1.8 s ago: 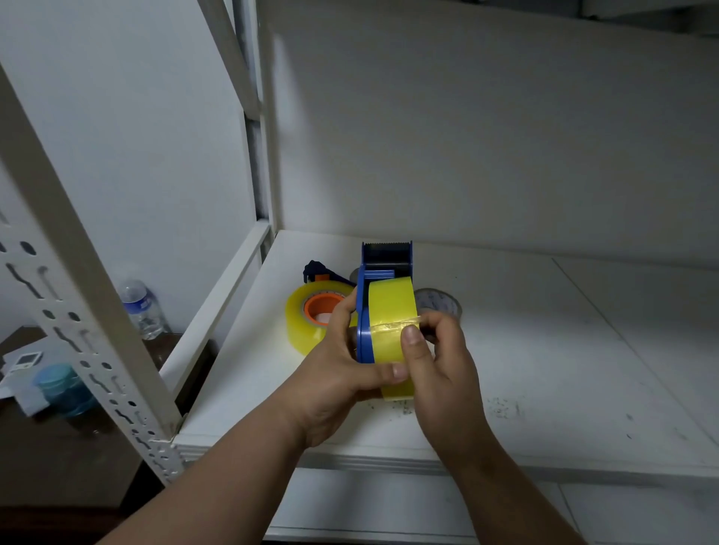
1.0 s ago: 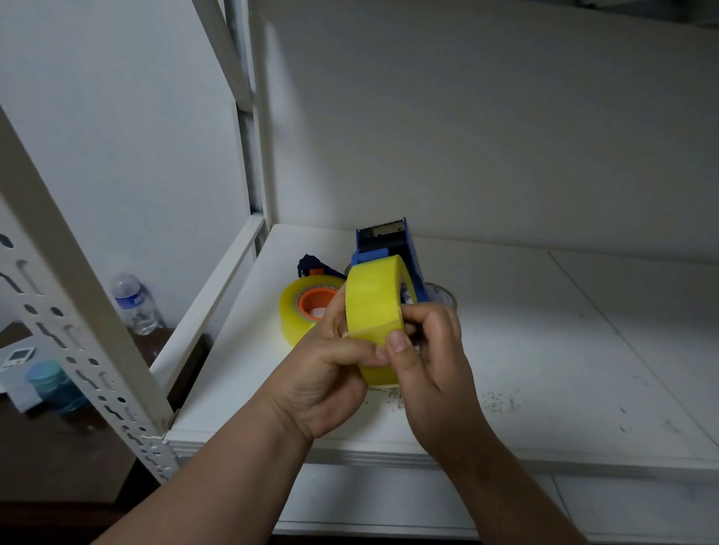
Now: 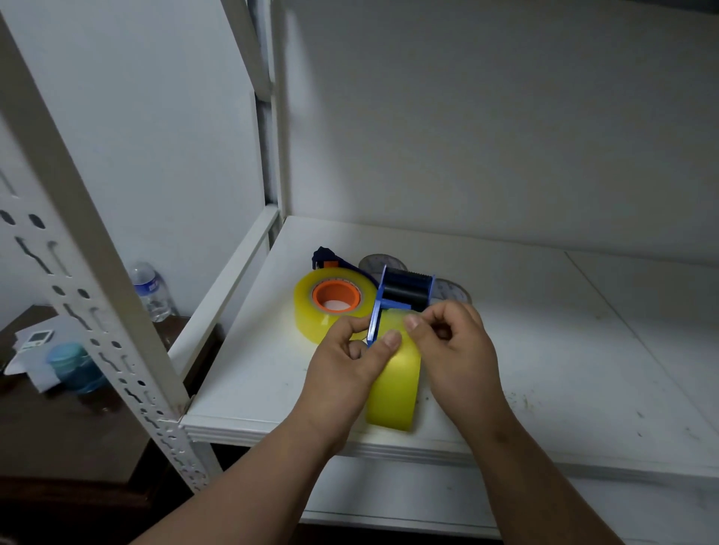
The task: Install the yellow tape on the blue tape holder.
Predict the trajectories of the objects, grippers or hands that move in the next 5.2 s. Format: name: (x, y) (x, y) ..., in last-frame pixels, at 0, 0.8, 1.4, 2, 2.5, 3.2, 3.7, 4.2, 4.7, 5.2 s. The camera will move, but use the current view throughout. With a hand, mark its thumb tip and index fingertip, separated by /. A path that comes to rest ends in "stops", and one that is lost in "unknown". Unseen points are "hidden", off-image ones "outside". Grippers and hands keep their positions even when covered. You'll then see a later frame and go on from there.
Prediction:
yellow tape roll: (395, 371) (403, 368) (404, 365) (408, 365) (401, 366) (401, 363) (396, 362) (400, 358) (406, 356) (408, 357)
left hand: (397, 330)/(384, 325) (424, 328)/(388, 305) (411, 328)/(383, 316) (419, 320)/(382, 288) (403, 317)/(396, 296) (399, 308)/(403, 291) (403, 310)/(409, 306) (402, 296)/(392, 288) (413, 311)/(400, 293) (412, 310)/(400, 295)
right hand: (410, 318)/(418, 329) (422, 308)/(422, 316) (421, 297)/(425, 312) (427, 301)/(440, 317) (417, 300)/(426, 311) (426, 286)/(433, 300) (424, 283)/(430, 297) (430, 282)/(436, 297) (420, 282)/(420, 279) (426, 279)/(427, 289)

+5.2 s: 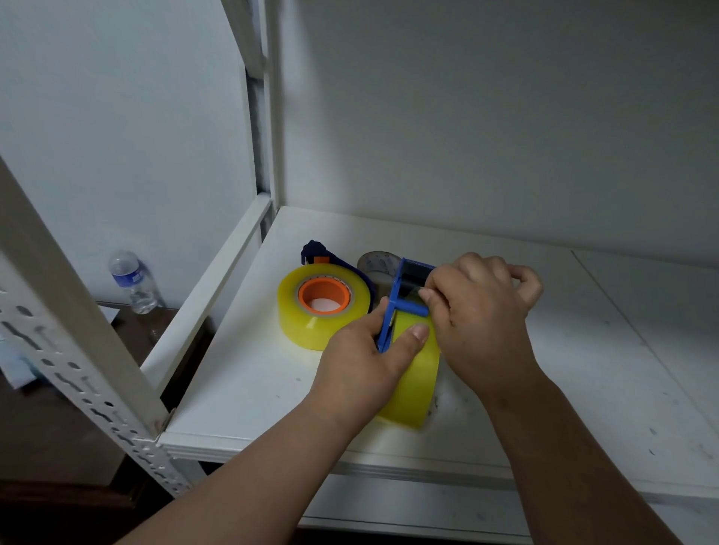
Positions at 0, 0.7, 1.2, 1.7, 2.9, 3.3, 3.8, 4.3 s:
yellow tape roll: (413, 373) (402, 371) (400, 371) (398, 358) (385, 371) stops
blue tape dispenser: (404, 293) (406, 294) (407, 296) (407, 297) (387, 299) (385, 297) (389, 294) (408, 300)
left hand: (419, 322)/(405, 302) (423, 317)/(427, 311) (420, 312)/(410, 328) (426, 358)/(413, 318) (405, 333)/(372, 310) (400, 327)/(370, 307) (401, 326)/(374, 307) (410, 337)/(401, 317)
right hand: (435, 286)/(436, 297) (433, 284)/(430, 294) (440, 267)/(444, 280) (431, 260)/(438, 272) (423, 265)/(434, 279) (426, 277)/(432, 293) (428, 325)/(416, 327) (456, 256)/(460, 269)

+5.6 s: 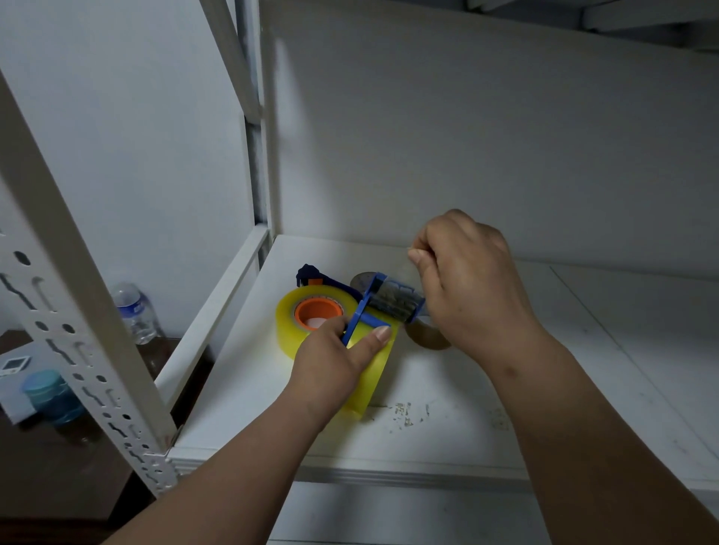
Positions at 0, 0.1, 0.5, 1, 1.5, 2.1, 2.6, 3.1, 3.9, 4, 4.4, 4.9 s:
yellow tape roll: (368, 365) (369, 364) (364, 363) (356, 369) (371, 391) (360, 377) (356, 379) (356, 379) (353, 383) stops
blue tape dispenser: (383, 308) (382, 307) (376, 304) (369, 307) (388, 324) (373, 311) (375, 318) stops
left hand: (380, 321)/(361, 326) (380, 320)/(361, 325) (374, 318)/(361, 325) (370, 320)/(350, 337) (388, 371)/(388, 354) (376, 324)/(355, 343) (368, 330)/(366, 323) (350, 343)/(363, 332) (345, 354)/(363, 333) (344, 355)/(361, 332) (340, 357)/(364, 340) (337, 356)/(362, 339)
right hand: (421, 247)/(423, 257) (418, 246)/(421, 256) (401, 240)/(409, 251) (382, 245)/(390, 258) (405, 240)/(410, 252) (395, 247)/(403, 260) (411, 225)/(411, 233) (420, 235)/(421, 241) (415, 277)/(414, 284) (411, 283)/(410, 289) (417, 272)/(417, 279) (422, 259)/(423, 266)

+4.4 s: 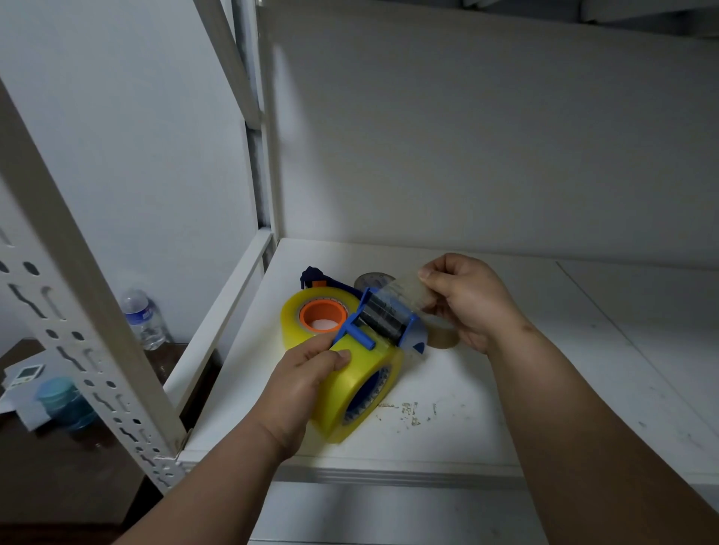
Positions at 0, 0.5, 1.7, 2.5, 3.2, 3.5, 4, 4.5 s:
yellow tape roll: (357, 384) (356, 386) (352, 388) (355, 386) (356, 381) (367, 391) (387, 380) (406, 386)
blue tape dispenser: (379, 321) (378, 322) (371, 327) (377, 325) (364, 312) (365, 315) (393, 312) (418, 330)
left hand: (344, 357)/(367, 340) (342, 357)/(366, 339) (341, 359)/(357, 338) (344, 352)/(363, 336) (332, 338)/(345, 325) (332, 343)/(367, 336) (361, 336)/(365, 335) (379, 373)/(379, 363)
right hand: (419, 271)/(419, 278) (424, 258)/(425, 265) (402, 300)/(399, 299) (430, 285)/(366, 313) (412, 308)/(377, 324) (390, 349)/(380, 329) (401, 363)/(401, 341) (420, 367)/(425, 362)

